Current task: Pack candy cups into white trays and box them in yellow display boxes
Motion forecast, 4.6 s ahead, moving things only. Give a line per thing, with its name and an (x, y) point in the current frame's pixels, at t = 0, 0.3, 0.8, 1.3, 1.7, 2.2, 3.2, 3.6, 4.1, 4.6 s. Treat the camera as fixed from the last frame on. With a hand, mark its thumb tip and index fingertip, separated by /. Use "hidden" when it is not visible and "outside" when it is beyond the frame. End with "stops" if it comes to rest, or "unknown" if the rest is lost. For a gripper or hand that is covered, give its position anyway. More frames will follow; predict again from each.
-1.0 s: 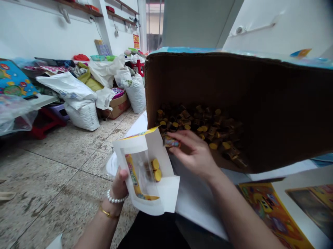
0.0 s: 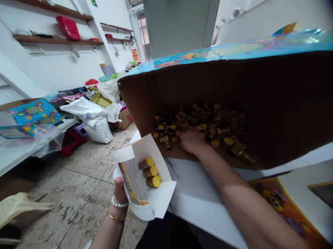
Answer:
yellow candy cup: hidden (169, 133) (140, 151) (144, 155) stops
yellow candy cup: hidden hidden hidden hidden (175, 139) (142, 145) (137, 147) stops
yellow candy cup: hidden hidden hidden hidden hidden hidden (146, 166) (146, 187) (145, 187) (146, 193)
yellow candy cup: hidden hidden hidden hidden hidden hidden hidden hidden (163, 150) (143, 180)
right hand: (181, 140)/(177, 136) (172, 139)/(170, 133) (143, 157)/(145, 152) (164, 143)/(161, 138) (178, 143)/(173, 141) (142, 149)/(147, 141) (152, 169)/(141, 166) (181, 143)/(183, 142) (162, 154)/(155, 148) (174, 132)/(181, 134)

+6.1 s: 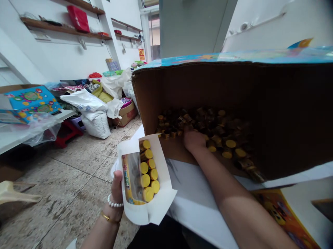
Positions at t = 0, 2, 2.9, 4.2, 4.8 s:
yellow display box with white windowed lid: (144, 180) (126, 174) (131, 211) (146, 197) (140, 184)
yellow candy cup: (155, 187) (138, 195) (144, 222) (159, 200) (153, 194)
yellow candy cup: (153, 174) (140, 179) (142, 204) (156, 186) (150, 181)
yellow candy cup: (151, 164) (140, 166) (137, 190) (152, 175) (147, 170)
yellow candy cup: (148, 154) (139, 155) (133, 179) hidden (143, 160)
yellow candy cup: (145, 145) (138, 145) (129, 169) hidden (140, 151)
yellow candy cup: (148, 194) (125, 199) (132, 236) (152, 210) (143, 203)
yellow candy cup: (145, 181) (127, 182) (129, 215) (148, 194) (140, 187)
yellow candy cup: (143, 167) (129, 168) (126, 199) (143, 182) (137, 175)
yellow candy cup: hidden (129, 156) (123, 184) (140, 170) (134, 164)
yellow candy cup: hidden hidden (148, 152) (142, 155) (132, 154)
left hand: (119, 169)/(142, 156) (113, 162)/(134, 148) (105, 201)/(127, 191) (123, 187)/(136, 177) (116, 174)/(128, 165)
right hand: (186, 135)/(185, 131) (180, 140)/(175, 137) (149, 154)/(145, 141) (144, 156)/(142, 152) (175, 127)/(175, 126)

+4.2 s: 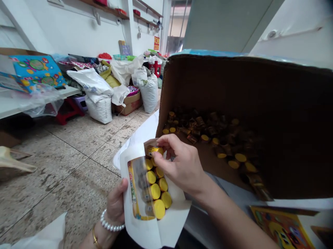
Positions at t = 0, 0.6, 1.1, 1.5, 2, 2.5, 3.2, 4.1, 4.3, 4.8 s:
yellow display box with white windowed lid: (151, 194) (147, 180) (149, 174) (138, 183) (139, 182) (143, 180) (145, 169) (140, 168) (141, 172) (144, 173)
yellow candy cup: (165, 200) (160, 192) (161, 186) hidden hidden hidden hidden hidden hidden hidden
yellow candy cup: (163, 185) (157, 178) (160, 173) hidden hidden hidden hidden hidden hidden hidden
yellow candy cup: (160, 172) (155, 167) (157, 162) hidden hidden hidden hidden hidden hidden hidden
yellow candy cup: hidden (152, 156) (154, 152) (146, 154) (149, 154) (151, 151) (152, 147) stops
yellow candy cup: hidden (151, 146) (153, 143) (143, 145) (146, 145) (149, 141) (150, 138) stops
yellow candy cup: (157, 209) (148, 199) (151, 192) hidden hidden hidden hidden hidden hidden hidden
yellow candy cup: (153, 192) (147, 183) (148, 177) hidden hidden hidden hidden hidden hidden hidden
yellow candy cup: (150, 178) (144, 170) (147, 165) (141, 171) hidden hidden hidden hidden hidden hidden
yellow candy cup: (147, 165) (143, 158) (145, 153) (137, 159) (141, 158) (143, 154) (145, 150) (141, 149) (145, 152) (144, 150)
yellow candy cup: (155, 151) (141, 147) (145, 143) (134, 148) (139, 147) (142, 142) (144, 139) (140, 139) (144, 141) (144, 139)
pair of yellow candy cups: hidden hidden (189, 139) (150, 193) (156, 188) (142, 201) (147, 190) (141, 192) (143, 192) (146, 191)
yellow candy cup: hidden hidden hidden hidden hidden hidden (193, 135) (149, 167) (140, 185) (139, 179)
left hand: (128, 179)/(144, 171) (122, 164)/(138, 158) (127, 160)/(140, 153) (117, 170)/(131, 159) (119, 170)/(132, 160) (121, 161)/(134, 156) (120, 155)/(140, 149) (118, 151)/(139, 143) (118, 155)/(138, 148) (120, 155)/(136, 152)
right hand: (156, 152)/(155, 148) (189, 127)/(188, 127) (191, 142)/(188, 135) (160, 195)/(149, 190) (151, 197)/(143, 191) (187, 139)/(184, 134) (192, 138)/(191, 131) (153, 175)/(151, 157) (146, 192)/(143, 182) (188, 130)/(190, 127)

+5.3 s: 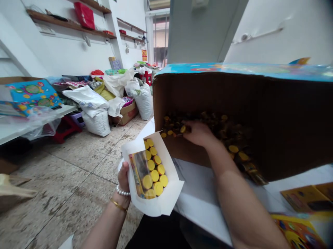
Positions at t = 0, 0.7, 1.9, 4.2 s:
yellow candy cup: (185, 129) (140, 170) (140, 173) hidden
right hand: (185, 135)/(184, 131) (155, 147)/(152, 143) (145, 152)/(145, 151) (157, 151)/(160, 157)

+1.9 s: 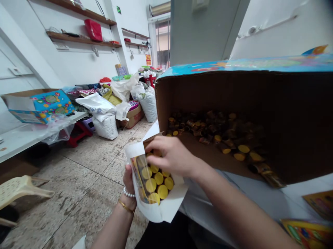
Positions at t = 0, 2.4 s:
right hand: (150, 153)/(150, 152) (162, 151)/(165, 157)

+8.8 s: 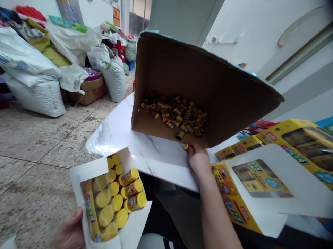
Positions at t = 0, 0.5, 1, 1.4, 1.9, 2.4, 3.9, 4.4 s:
yellow display box with white windowed lid: hidden (119, 209) (121, 202) (122, 200) (126, 192) (118, 192) (116, 200) (117, 198)
yellow candy cup: hidden (141, 202) (142, 202) (141, 198) (147, 197) (139, 195) (136, 207) hidden
yellow candy cup: hidden (138, 189) (139, 189) (138, 185) (143, 184) (136, 180) (139, 193) hidden
yellow candy cup: hidden (135, 177) (136, 177) (135, 173) (139, 172) (132, 169) (135, 182) hidden
yellow candy cup: (188, 148) (153, 166) (133, 166) (132, 163) (135, 162) (128, 159) (129, 171) (132, 170)
yellow candy cup: hidden hidden hidden (165, 140) (140, 145) (125, 148) (124, 160) (128, 160)
right hand: (191, 148)/(188, 144) (145, 170)/(146, 154) (167, 138)/(168, 138) (161, 137)/(162, 134) (137, 149)/(144, 145) (169, 125)/(170, 123) (177, 131)/(179, 127) (137, 198)/(141, 195)

